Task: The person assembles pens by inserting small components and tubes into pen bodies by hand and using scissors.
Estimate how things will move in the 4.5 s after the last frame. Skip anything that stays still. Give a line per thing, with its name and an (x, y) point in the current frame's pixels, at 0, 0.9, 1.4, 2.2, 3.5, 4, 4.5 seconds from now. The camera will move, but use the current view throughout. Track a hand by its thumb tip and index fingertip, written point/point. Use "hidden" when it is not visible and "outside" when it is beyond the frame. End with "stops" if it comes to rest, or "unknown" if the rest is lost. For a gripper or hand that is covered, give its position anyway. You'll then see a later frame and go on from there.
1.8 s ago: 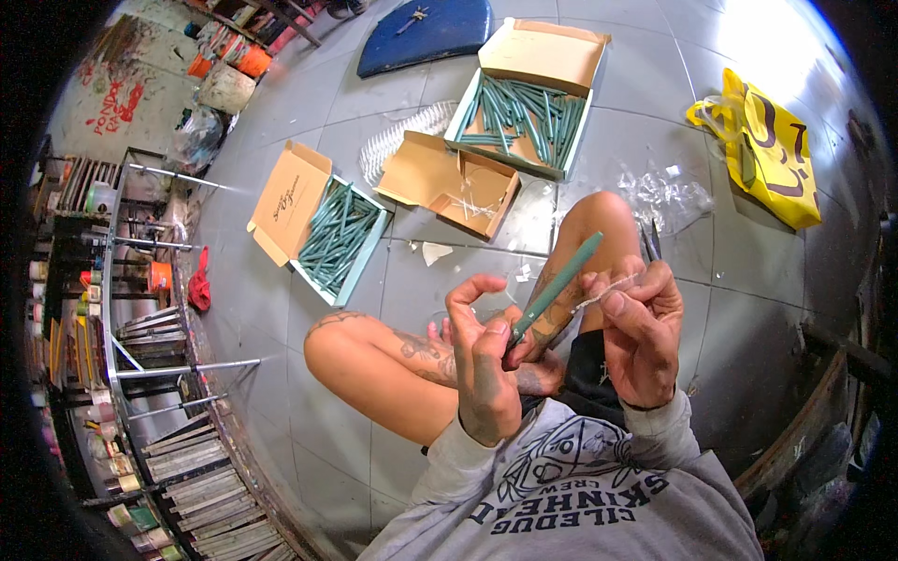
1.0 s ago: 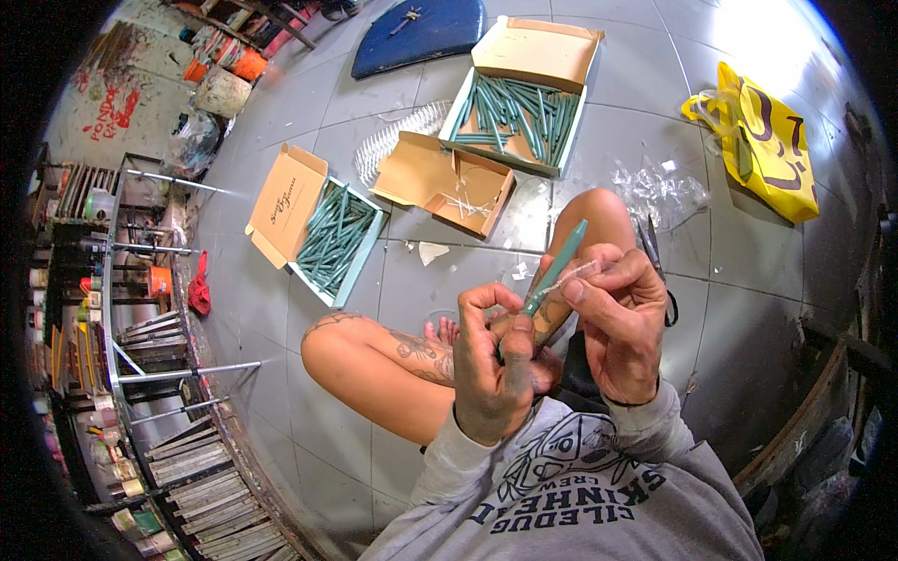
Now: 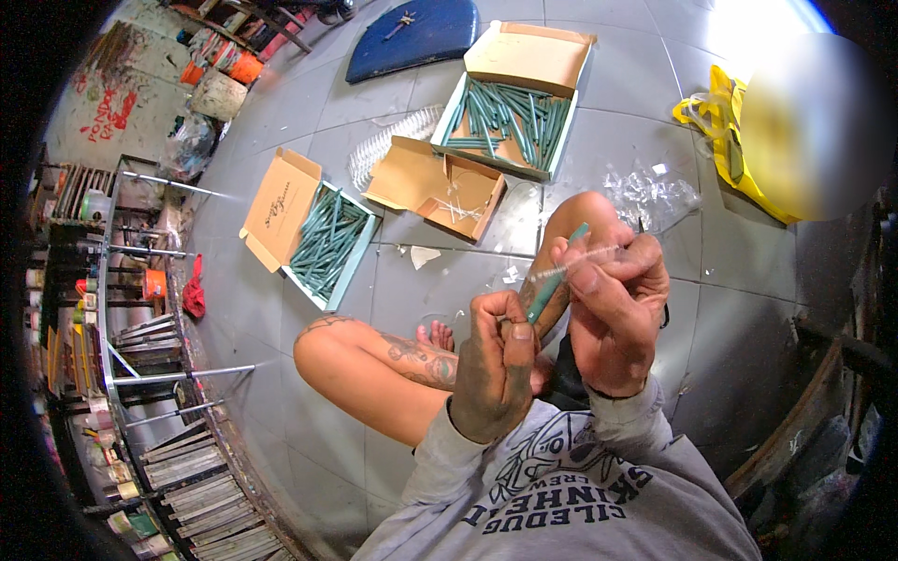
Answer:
green pen: (553, 280) (543, 295) (543, 284) (535, 299) (536, 308) stops
clear strip with white lettering: (578, 262) (564, 210) (575, 236) (571, 291) (577, 297) stops
left hand: (528, 326)/(521, 319) (522, 313)/(517, 289) (526, 317)/(541, 302) (503, 347)/(525, 292) (520, 338)/(530, 302) (524, 335)/(530, 302) (517, 341)/(534, 306)
right hand: (578, 275)/(613, 275) (554, 230)/(585, 243) (582, 250)/(613, 252) (584, 300)/(617, 300) (575, 310)/(616, 318) stops

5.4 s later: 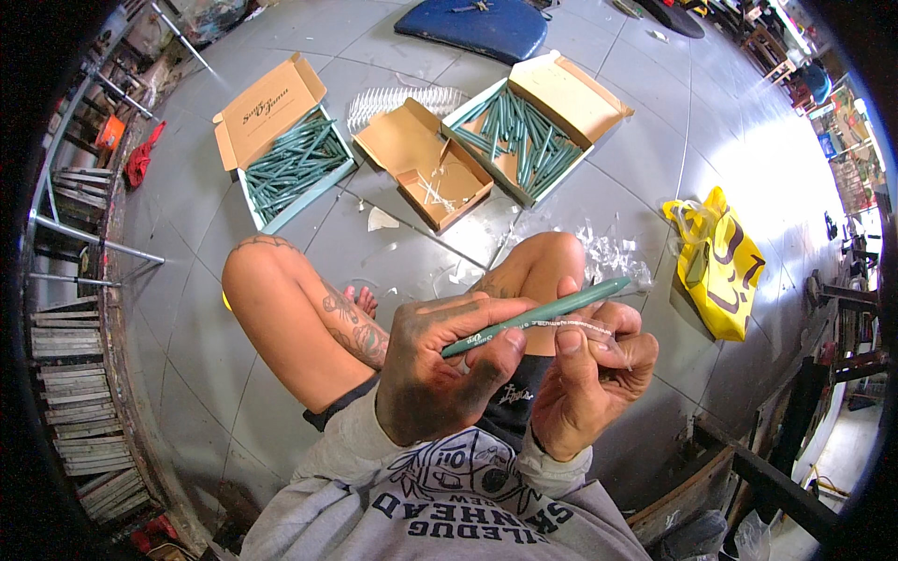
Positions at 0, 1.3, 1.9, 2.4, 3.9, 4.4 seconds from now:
clear strip with white lettering: (571, 323) (561, 352) (545, 361) (546, 359) (540, 371) (543, 362)
left hand: (516, 335)/(521, 313) (507, 331)/(507, 304) (491, 332)/(512, 302) (490, 332)/(514, 304) (482, 326)/(511, 319) (484, 326)/(513, 321)
right hand: (564, 332)/(600, 355) (536, 346)/(570, 376) (513, 359)/(556, 385) (519, 356)/(559, 385) (515, 364)/(568, 385) (519, 352)/(565, 381)

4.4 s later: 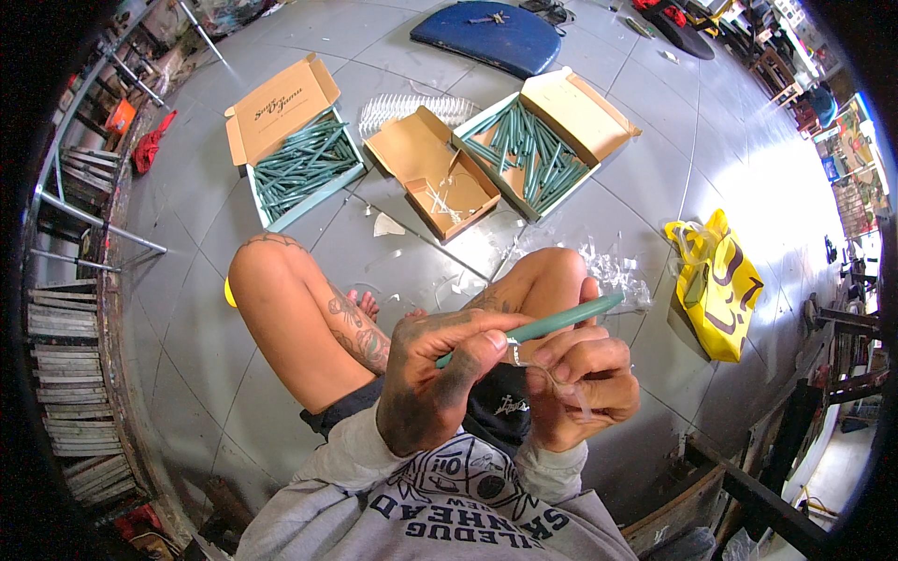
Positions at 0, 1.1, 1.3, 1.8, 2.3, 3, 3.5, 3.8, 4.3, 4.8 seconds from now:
clear strip with white lettering: (547, 373) (563, 340) (559, 356) (551, 354) (551, 353) (557, 345) (562, 344) (569, 350) (570, 354) (576, 349)
left hand: (492, 336)/(518, 333) (515, 351)/(515, 332) (514, 346)/(512, 323) (505, 337)/(505, 315) (490, 335)/(502, 318) (488, 334)/(504, 311) (505, 342)/(513, 316) (504, 346)/(508, 319) (504, 350)/(511, 325) (507, 355)/(529, 316)
right hand: (524, 363)/(567, 392) (541, 343)/(589, 369) (533, 353)/(577, 378) (518, 351)/(563, 378) (521, 353)/(564, 378) (541, 351)/(579, 369) (554, 351)/(599, 367) (561, 359)/(597, 377) (564, 361)/(603, 378) (569, 355)/(608, 375)

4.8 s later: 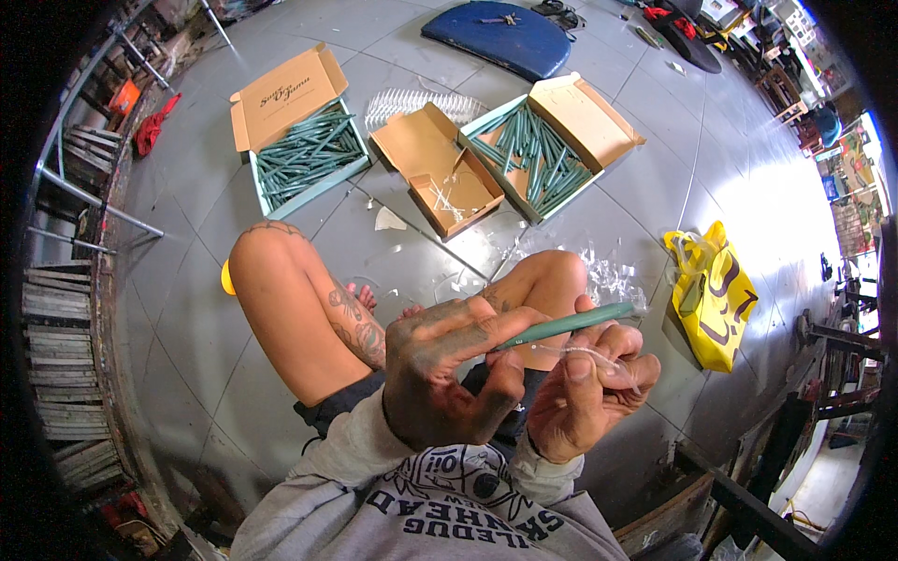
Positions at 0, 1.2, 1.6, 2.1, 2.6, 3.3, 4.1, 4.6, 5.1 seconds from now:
green pen: (547, 330) (524, 294) (558, 309) (557, 334) (546, 340) (540, 343) (535, 331) (537, 334) (529, 336)
clear strip with white lettering: (581, 351) (613, 285) (625, 271) (600, 272) (589, 274) (580, 271) (578, 258) (575, 259) (568, 259)
left hand: (514, 353)/(536, 316) (529, 320)/(527, 294) (546, 343)/(562, 300) (531, 361)/(556, 330) (533, 343)/(533, 367) (537, 352)/(524, 373) (514, 342)/(495, 361) (535, 344)/(508, 366) (516, 350)/(501, 370)
right hand: (575, 356)/(611, 377) (601, 297)/(615, 310) (618, 281)/(631, 295) (589, 285)/(602, 288) (578, 290)/(593, 293) (568, 288)/(584, 287) (570, 269)/(584, 277) (565, 273)/(581, 281) (553, 274)/(574, 286)

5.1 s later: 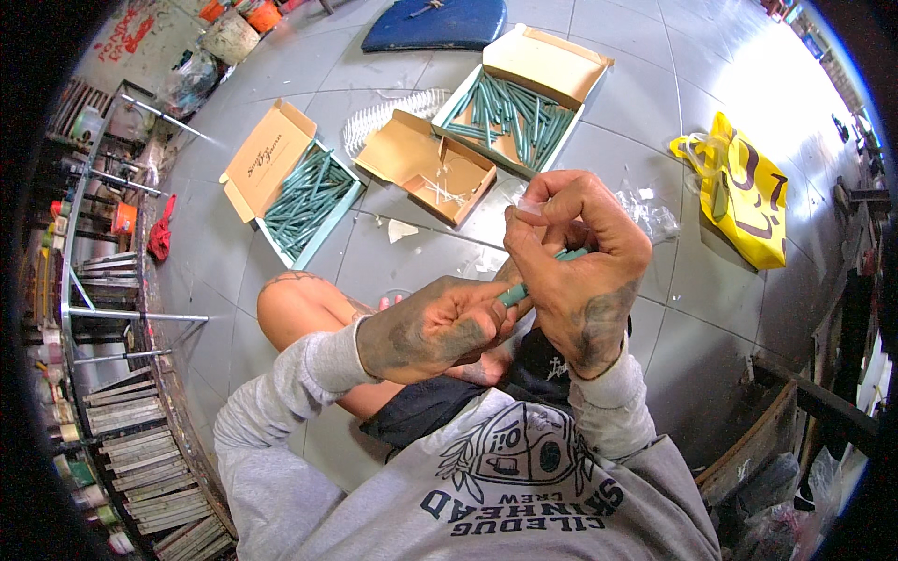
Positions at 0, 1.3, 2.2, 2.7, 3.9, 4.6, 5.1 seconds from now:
green pen: (514, 295) (520, 285) (531, 290) (476, 297) (490, 317) (477, 267) (526, 280)
clear strip with white lettering: (528, 205) (522, 200) (502, 233) (545, 217) (537, 262) (565, 278) (550, 272)
left hand: (491, 312)/(508, 335) (519, 295)/(523, 324) (528, 328)/(537, 307) (497, 304)/(493, 272) (472, 349)/(507, 294) (461, 289)/(484, 287) (497, 315)/(514, 295)
right hand: (520, 225)/(542, 229) (525, 217)/(536, 212) (515, 245)/(529, 238) (546, 232)/(572, 220) (542, 275)/(563, 228) (575, 283)/(572, 270) (555, 281)/(568, 279)

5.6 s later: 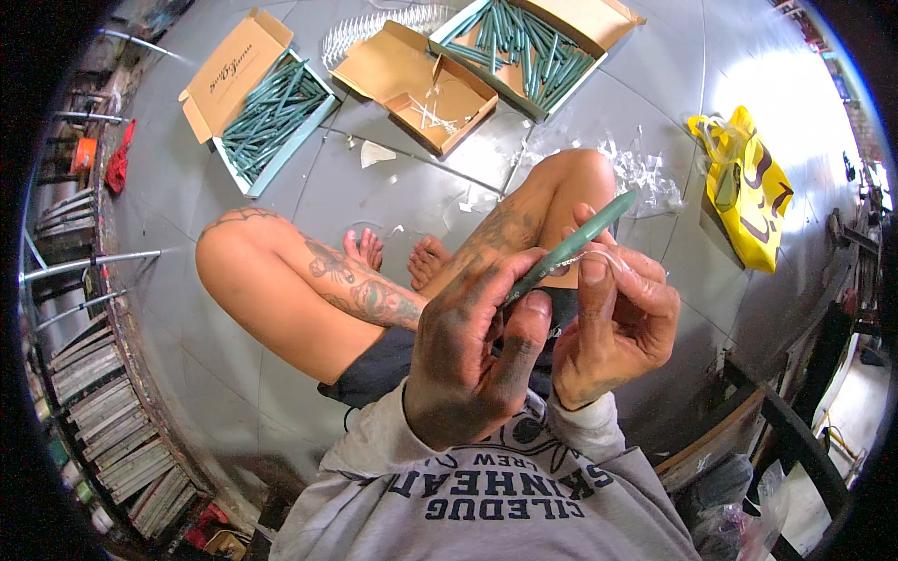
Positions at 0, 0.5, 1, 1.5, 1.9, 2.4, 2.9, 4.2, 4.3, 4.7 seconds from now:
green pen: (564, 251) (576, 251) (576, 250) (581, 250) (580, 256) (588, 250) (588, 252) (589, 252) (590, 255) (599, 256)
clear strip with white lettering: (589, 252) (597, 256) (598, 257) (599, 261) (595, 271) (601, 264) (604, 265) (604, 259) (606, 262) (607, 267)
left hand: (537, 303)/(541, 261) (544, 293)/(543, 257) (548, 289)/(545, 256) (550, 286)/(542, 258) (554, 286)/(544, 265) (543, 282)/(547, 268) (542, 283)/(541, 263) (550, 287)/(552, 263) (553, 284)/(552, 263) (566, 287)/(557, 269)
right hand: (597, 265)/(616, 271) (607, 268)/(619, 274) (603, 270)/(619, 278) (603, 273)/(618, 281) (589, 284)/(609, 291) (586, 274)/(623, 276) (594, 273)/(628, 283) (601, 271)/(630, 276) (599, 271)/(632, 279) (591, 279)/(631, 292)

